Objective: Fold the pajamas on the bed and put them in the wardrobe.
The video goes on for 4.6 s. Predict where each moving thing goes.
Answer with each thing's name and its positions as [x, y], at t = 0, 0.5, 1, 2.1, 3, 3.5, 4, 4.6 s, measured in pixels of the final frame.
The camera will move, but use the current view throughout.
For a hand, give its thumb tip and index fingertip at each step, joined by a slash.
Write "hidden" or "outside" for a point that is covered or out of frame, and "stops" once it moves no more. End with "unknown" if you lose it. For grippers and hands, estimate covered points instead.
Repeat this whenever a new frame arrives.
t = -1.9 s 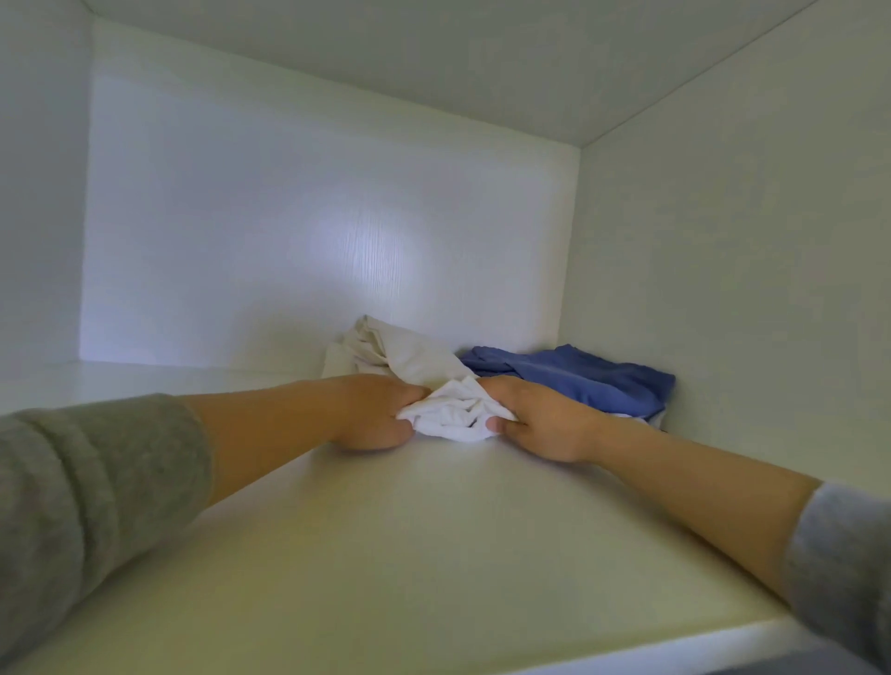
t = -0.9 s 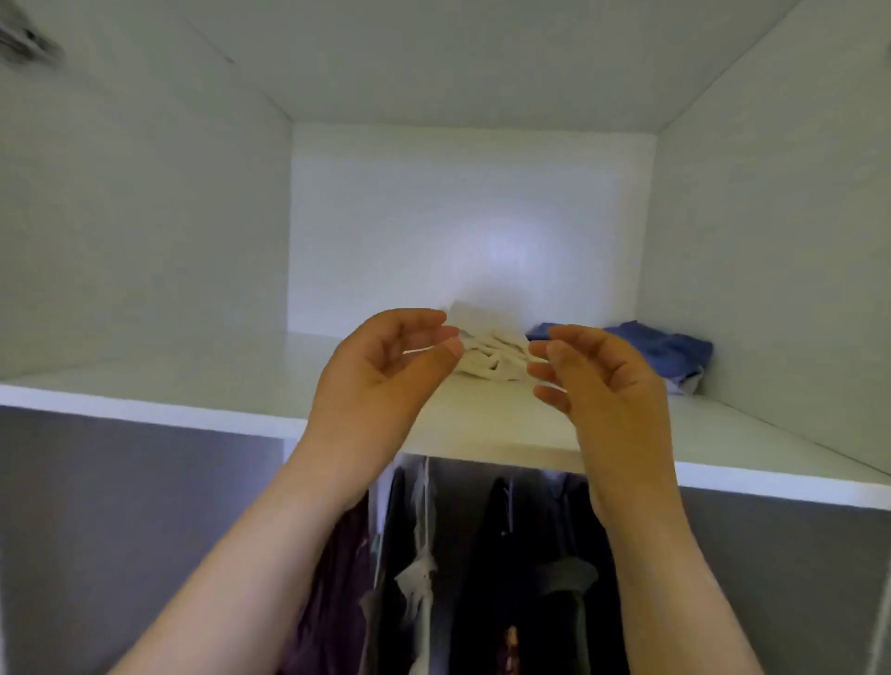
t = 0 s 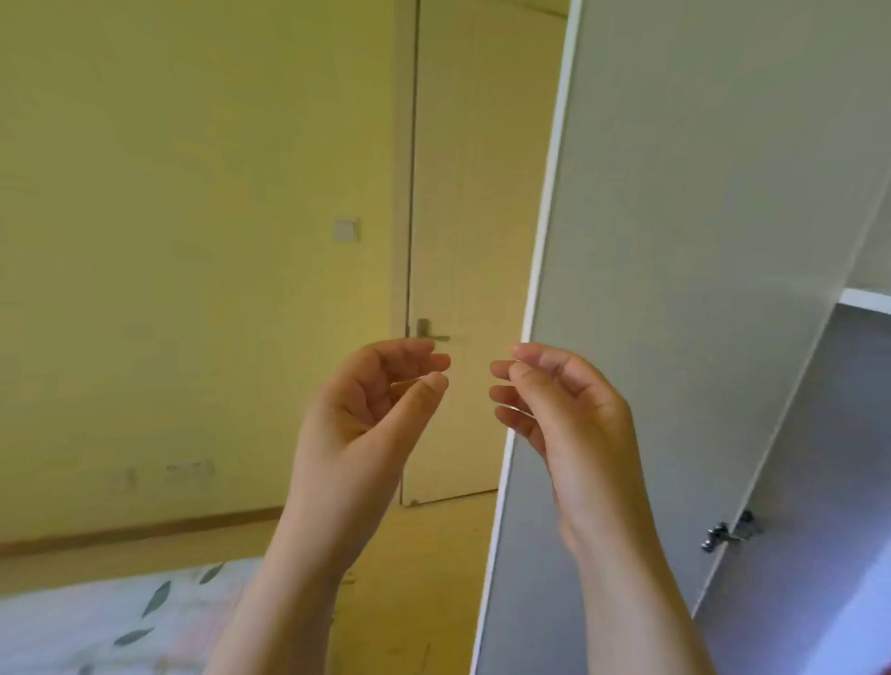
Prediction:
left hand: [438, 383]/[439, 354] [292, 406]/[290, 389] [261, 405]/[258, 391] [34, 366]/[25, 358] [117, 343]/[104, 341] [124, 351]/[115, 347] [146, 320]/[136, 320] [98, 330]/[88, 329]
right hand: [515, 369]/[508, 355] [374, 376]/[368, 366] [325, 388]/[318, 383] [79, 344]/[70, 342] [121, 326]/[113, 325] [124, 332]/[117, 329] [139, 301]/[133, 299] [92, 323]/[86, 322]

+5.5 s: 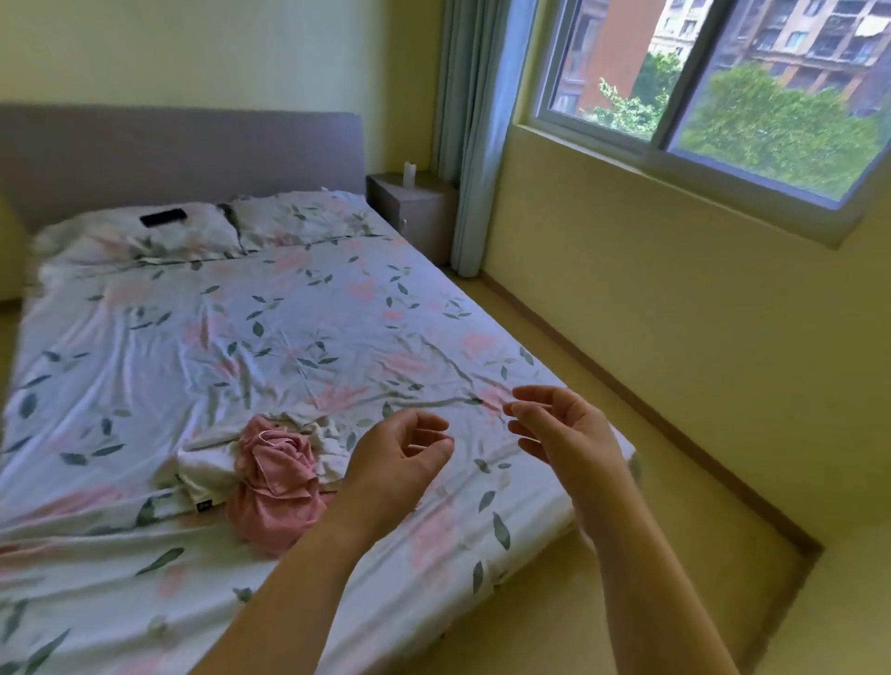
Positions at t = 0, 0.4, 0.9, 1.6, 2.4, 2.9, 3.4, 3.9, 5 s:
pink pajama top: [278, 487] [278, 487] [278, 487] [278, 487] [302, 491] [306, 493] [331, 410] [384, 285] [472, 284]
left hand: [447, 440]/[448, 426] [413, 421]/[411, 408] [388, 398]/[385, 392] [358, 404]/[353, 400] [293, 441]/[257, 453] [286, 448]/[291, 456] [291, 337]/[298, 349] [349, 136]/[367, 150] [486, 229]/[448, 243]
right hand: [513, 407]/[512, 395] [476, 377]/[472, 367] [447, 365]/[441, 359] [420, 357]/[412, 356] [362, 394]/[355, 391] [365, 401]/[358, 400] [379, 341]/[369, 341] [426, 251]/[419, 249] [432, 125]/[431, 133]

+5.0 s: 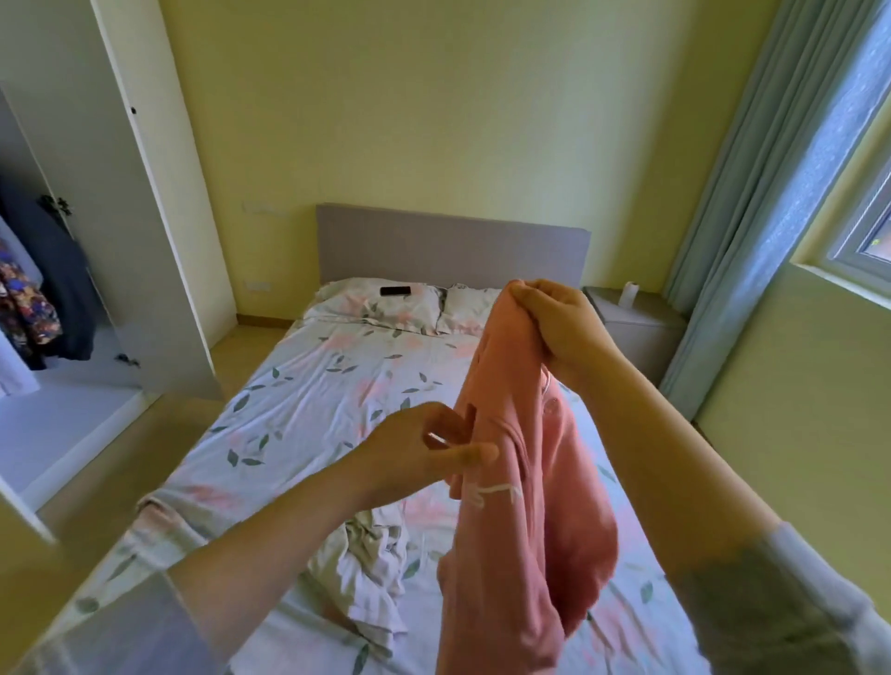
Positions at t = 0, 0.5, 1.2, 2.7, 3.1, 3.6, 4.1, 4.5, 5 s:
pink pajama top: [522, 494] [472, 482] [446, 431] [533, 465] [538, 431] [504, 453] [578, 558] outside outside
left hand: [498, 452]/[476, 437] [480, 349]/[477, 352] [427, 338]/[429, 347] [504, 438]/[466, 385] [505, 370]/[496, 389] [485, 255]/[474, 283] [500, 366]/[495, 405] [565, 557]/[525, 583] outside
right hand: [511, 286]/[502, 296] [548, 344]/[537, 341] [554, 292]/[538, 296] [539, 244]/[534, 255] [599, 218]/[597, 243] [666, 283]/[648, 328] [659, 426]/[654, 422] [825, 559]/[820, 557] outside

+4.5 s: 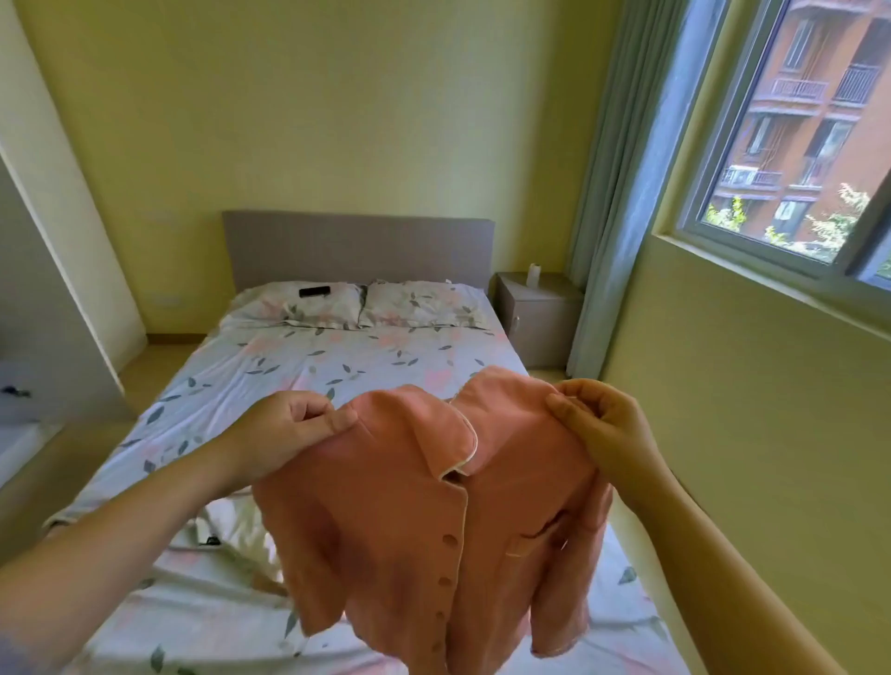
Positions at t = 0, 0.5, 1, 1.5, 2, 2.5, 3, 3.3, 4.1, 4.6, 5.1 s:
pink pajama top: [439, 529] outside [466, 577] [453, 513] [428, 550] [419, 560] [412, 542] [422, 557] [400, 522] [390, 535] [406, 516]
left hand: [359, 408]/[347, 442] [383, 508]/[358, 528] [395, 484]/[378, 489] [406, 439]/[398, 443] [370, 515]/[363, 511] [361, 561]/[347, 551] [328, 532]/[333, 521] [360, 555]/[349, 550] [317, 481]/[302, 480] [303, 498]/[288, 500] [291, 482]/[276, 480]
right hand: [546, 396]/[544, 396] [616, 486]/[621, 481] [537, 495]/[551, 497] [508, 452]/[511, 454] [460, 516]/[463, 501] [395, 508]/[394, 502] [406, 500]/[409, 497] [418, 518]/[418, 519] [373, 474]/[376, 477] [360, 496]/[365, 484] [342, 526]/[354, 508]

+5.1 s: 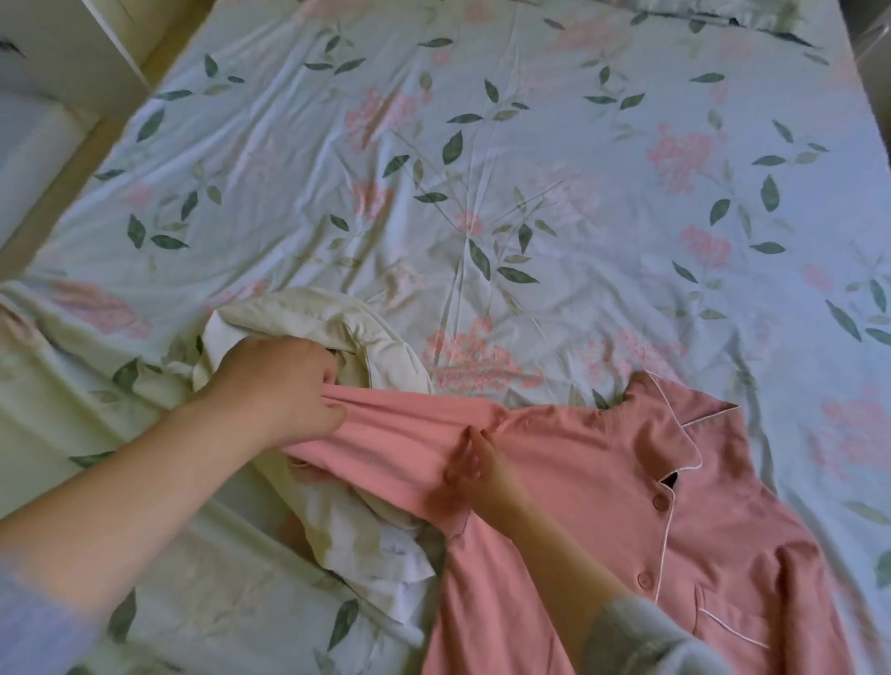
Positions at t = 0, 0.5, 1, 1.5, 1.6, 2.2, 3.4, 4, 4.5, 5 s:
pink pajama top: [613, 564] [614, 569] [606, 650] [615, 650] [610, 642] [604, 639] outside outside outside outside
left hand: [344, 397]/[306, 390] [278, 437]/[229, 423] [414, 480]/[424, 472] [506, 529]/[507, 530] [489, 547]/[477, 530] [462, 551]/[431, 517] outside outside outside outside
right hand: [448, 473]/[473, 424] [432, 487]/[471, 431] [547, 512]/[562, 486] [689, 585]/[695, 576] [682, 590]/[696, 566] [742, 585]/[741, 600] outside outside outside outside

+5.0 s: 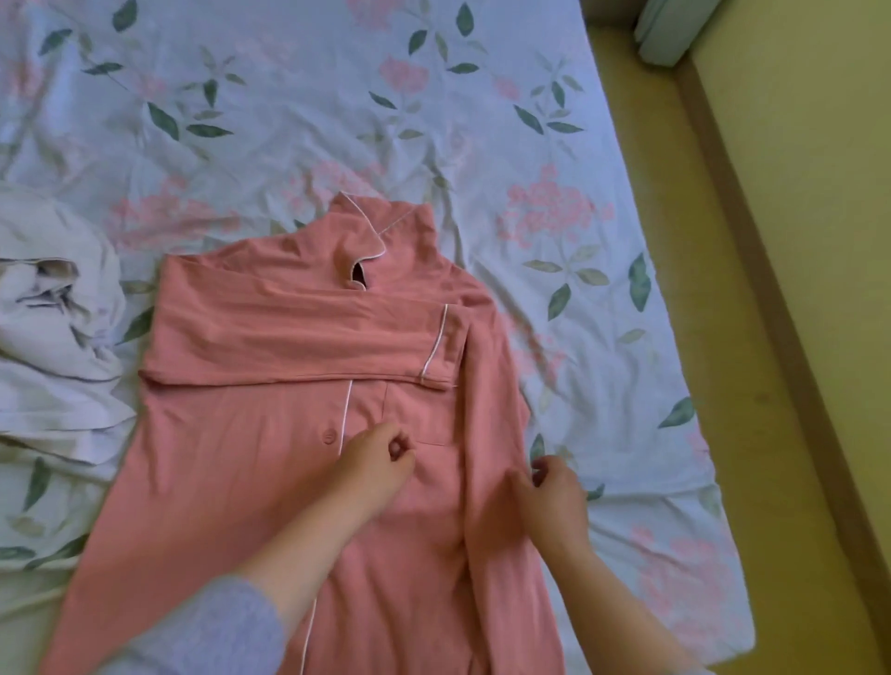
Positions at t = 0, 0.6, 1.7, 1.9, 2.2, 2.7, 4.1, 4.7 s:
pink pajama top: [320, 452] [349, 418] [422, 415] [435, 413] [401, 330] [405, 377] [316, 425] [330, 419]
left hand: [407, 452]/[407, 452] [492, 400]/[489, 346] [514, 292]/[506, 288] [529, 312]/[524, 277] [553, 373]/[551, 302] [577, 425]/[583, 334] [300, 384]/[302, 345] [243, 342]/[226, 325]
right hand: [517, 473]/[529, 472] [649, 348]/[652, 347] [644, 398]/[643, 390] [648, 425]/[659, 434] [726, 393]/[718, 389] [752, 409]/[770, 436] [455, 275]/[458, 285] [417, 337]/[422, 326]

